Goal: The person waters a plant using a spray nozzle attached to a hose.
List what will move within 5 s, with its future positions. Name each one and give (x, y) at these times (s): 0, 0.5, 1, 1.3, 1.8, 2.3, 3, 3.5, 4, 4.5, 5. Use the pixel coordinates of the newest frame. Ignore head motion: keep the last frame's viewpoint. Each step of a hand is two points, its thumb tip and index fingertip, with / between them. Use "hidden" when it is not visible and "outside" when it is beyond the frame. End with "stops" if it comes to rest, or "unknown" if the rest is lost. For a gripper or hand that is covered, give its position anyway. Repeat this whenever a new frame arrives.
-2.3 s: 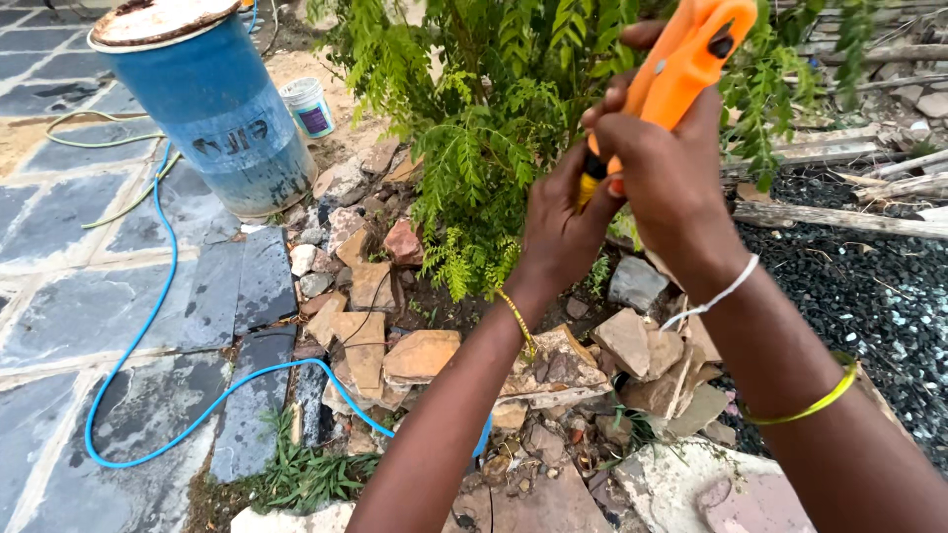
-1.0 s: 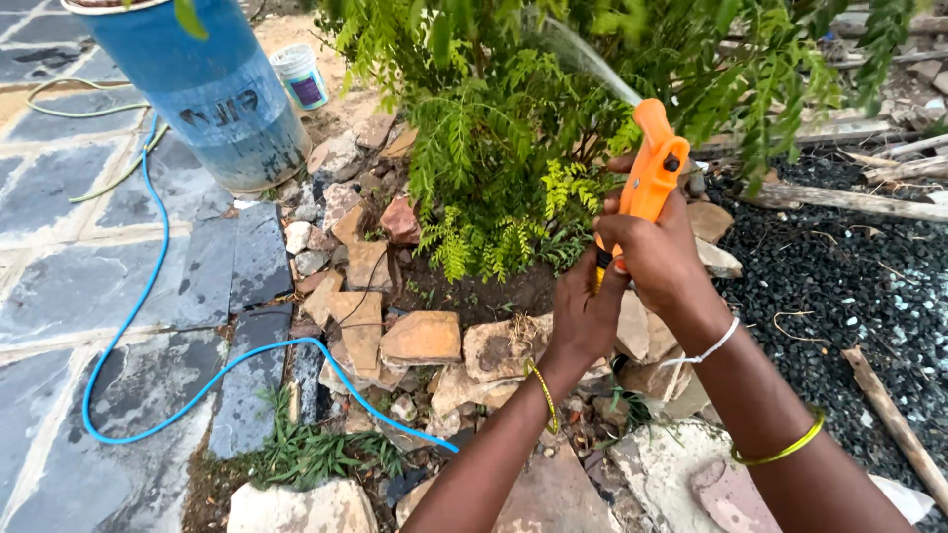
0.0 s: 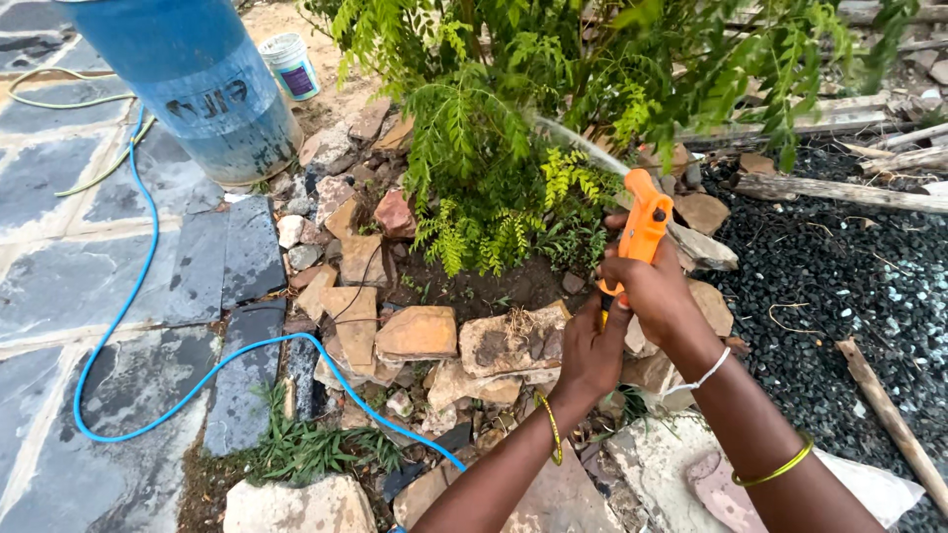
orange spray nozzle: (641, 230) (715, 135) (763, 105) (819, 109) (880, 134) (794, 186) (701, 273) (639, 301) (617, 304) (585, 310) (625, 314)
blue garden hose: (234, 355) (229, 361) (229, 361) (232, 361) (244, 361) (259, 351) (266, 339) (257, 341) (248, 348) (242, 351) (240, 351)
left hand: (628, 297)/(625, 301) (672, 245)/(647, 204) (702, 235)/(670, 176) (737, 238)/(712, 169) (771, 251)/(757, 177) (732, 281)/(715, 241) (675, 344)/(659, 329) (624, 364)/(619, 356) (608, 362)/(605, 348) (593, 376)/(586, 360) (624, 378)/(620, 372)
right hand: (607, 270)/(612, 223) (650, 206)/(669, 120) (686, 189)/(709, 78) (725, 179)/(769, 77) (773, 193)/(843, 101) (723, 233)/(759, 159) (658, 298)/(676, 250) (615, 340)/(627, 279) (600, 350)/(617, 279) (573, 353)/(576, 284) (608, 354)/(618, 290)

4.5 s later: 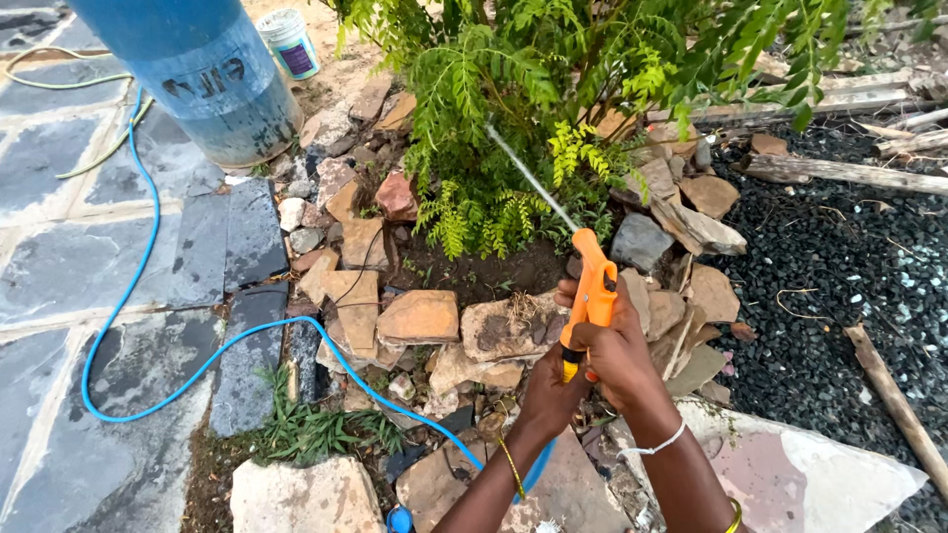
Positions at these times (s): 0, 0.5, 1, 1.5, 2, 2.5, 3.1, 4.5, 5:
orange spray nozzle: (591, 293) (632, 297) (640, 273) (770, 141) (868, 125) (934, 173) (934, 195) (865, 228) (779, 235)
blue garden hose: (237, 336) (235, 336) (238, 335) (218, 335) (210, 345) (219, 345) (227, 342) (247, 335) (243, 339)
left hand: (598, 361)/(591, 345) (630, 364)/(626, 357) (635, 348)/(629, 338) (725, 289)/(681, 201) (785, 292)/(737, 214) (824, 310)/(796, 207) (819, 308)/(800, 246) (777, 323)/(741, 277) (733, 344)/(702, 302)
right hand: (579, 338)/(582, 266) (614, 339)/(625, 272) (605, 312)/(611, 251) (676, 218)/(704, 103) (749, 197)/(796, 77) (821, 210)/(929, 93) (819, 212)/(918, 123) (763, 249)/(826, 184) (708, 278)/(740, 206)

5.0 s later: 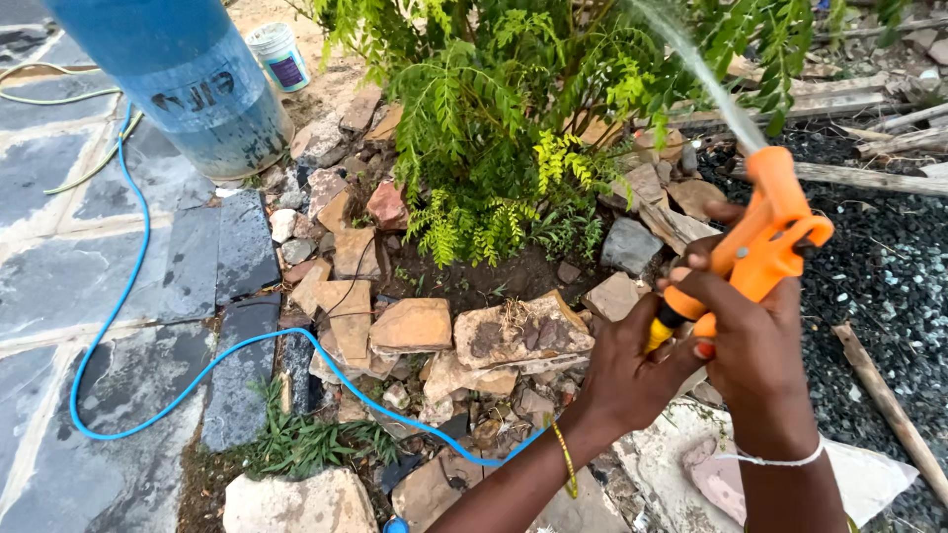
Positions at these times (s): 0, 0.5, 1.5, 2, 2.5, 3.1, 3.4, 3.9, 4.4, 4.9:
orange spray nozzle: (755, 240) (698, 251) (794, 295) (879, 266) (906, 295) (855, 279) (853, 270) (743, 251) (872, 298) (707, 234)
blue garden hose: (231, 349) (233, 346) (255, 349) (243, 350) (240, 343) (229, 338) (224, 341) (217, 345) (227, 347) (224, 342)
left hand: (713, 347)/(685, 307) (679, 347)/(656, 318) (750, 381)/(727, 360) (787, 365)/(752, 297) (832, 399)/(813, 253) (764, 386)/(724, 241) (754, 385)/(721, 241) (698, 393)/(649, 262) (790, 399)/(757, 282) (680, 342)/(656, 289)
right hand: (688, 283)/(718, 212) (641, 292)/(657, 229) (730, 319)/(760, 265) (779, 294)/(842, 226) (846, 289)/(930, 227) (732, 281)/(836, 194) (739, 274)/(846, 185) (646, 308)/(688, 201) (780, 302)/(869, 226) (636, 288)/(663, 200)

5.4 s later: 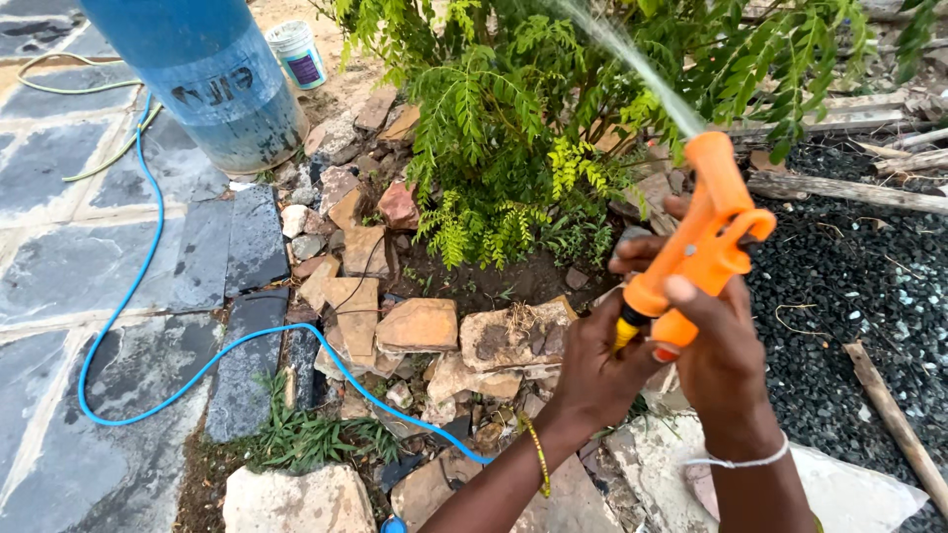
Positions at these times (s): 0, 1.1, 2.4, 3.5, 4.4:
orange spray nozzle: (699, 237) (693, 57) (604, 131) (695, 165) (744, 134)
blue garden hose: (237, 342) (212, 368) (228, 368) (214, 377) (225, 364)
left hand: (673, 341)/(659, 302) (645, 153)/(675, 105) (576, 250)/(600, 211) (636, 310)/(649, 231) (682, 256)/(693, 206)
right hand: (669, 281)/(673, 209) (699, 121)/(605, 107) (577, 212)/(545, 202) (635, 262)/(603, 229) (692, 232)/(654, 192)

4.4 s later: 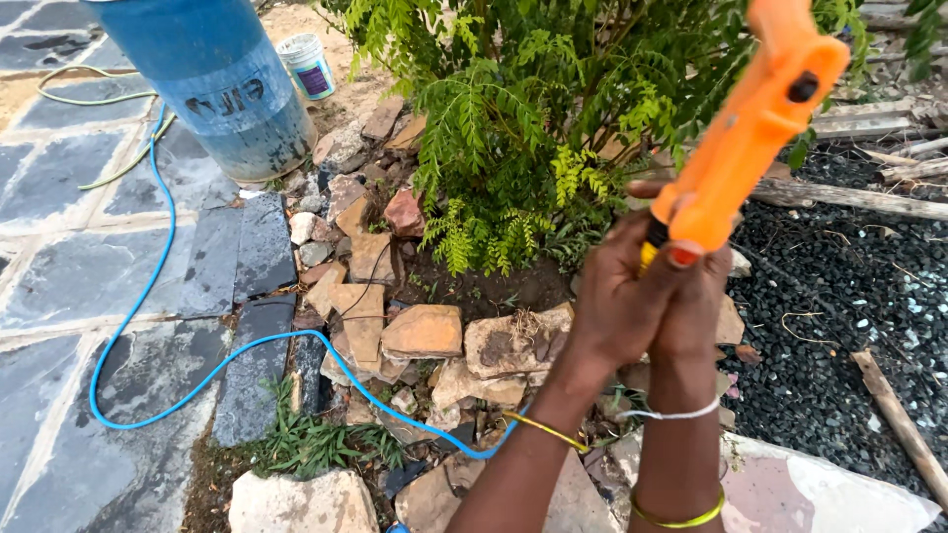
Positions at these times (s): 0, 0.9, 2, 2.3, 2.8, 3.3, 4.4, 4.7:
orange spray nozzle: (744, 133) (594, 176) (610, 184) (627, 177) (624, 190) (738, 176) (717, 181) (825, 159)
left hand: (683, 249)/(695, 204) (580, 295)/(596, 250) (604, 292)/(611, 255) (618, 294)/(613, 252) (623, 285)/(617, 258) (699, 314)/(658, 243) (687, 276)/(661, 242) (759, 277)/(726, 205)
right hand: (693, 227)/(657, 191) (564, 260)/(546, 245) (587, 260)/(563, 257) (601, 255)/(581, 225) (609, 253)/(596, 224) (675, 255)/(652, 226) (670, 240)/(645, 224) (759, 221)/(720, 198)

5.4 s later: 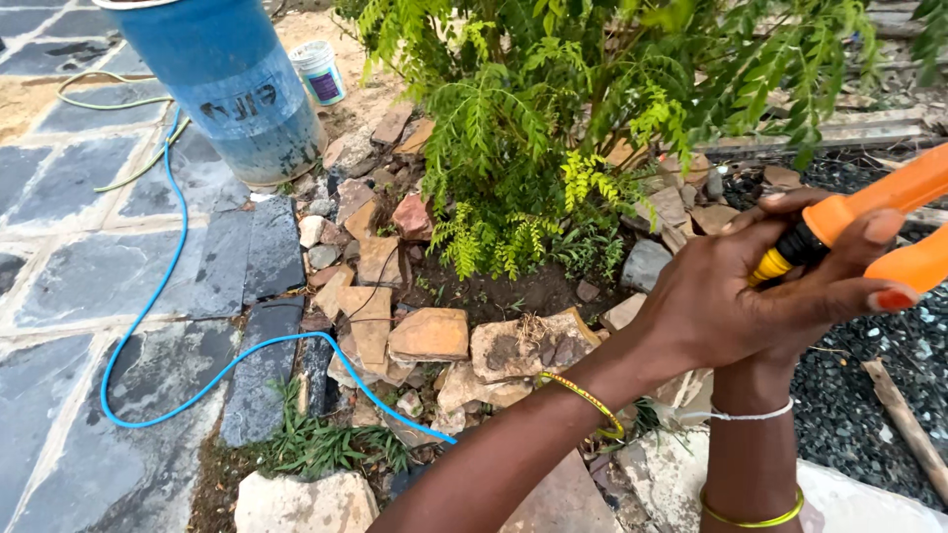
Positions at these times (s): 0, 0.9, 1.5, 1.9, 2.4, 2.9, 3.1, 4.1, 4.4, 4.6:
orange spray nozzle: (889, 222) (772, 177) (741, 229) (729, 251) (655, 255) (718, 281) (667, 264) (648, 277) (620, 270) (634, 273)
blue garden hose: (249, 349) (262, 348) (277, 329) (283, 317) (288, 307) (286, 314) (285, 317) (277, 326) stops
left hand: (852, 301)/(813, 243) (736, 282)/(717, 267) (701, 319)/(696, 302) (694, 339)/(685, 322) (631, 336)/(634, 329) (681, 355)/(676, 346) (642, 336)/(646, 328) (629, 345)/(630, 349) (605, 343)/(609, 342) (619, 343)/(619, 343)
right hand: (877, 241)/(825, 218) (717, 247)/(664, 246) (689, 283)/(653, 291) (681, 307)/(643, 303) (624, 300)/(603, 305) (672, 325)/(640, 328) (633, 308)/(614, 307) (625, 315)/(609, 316) (596, 312)/(577, 323) (610, 312)/(593, 318)

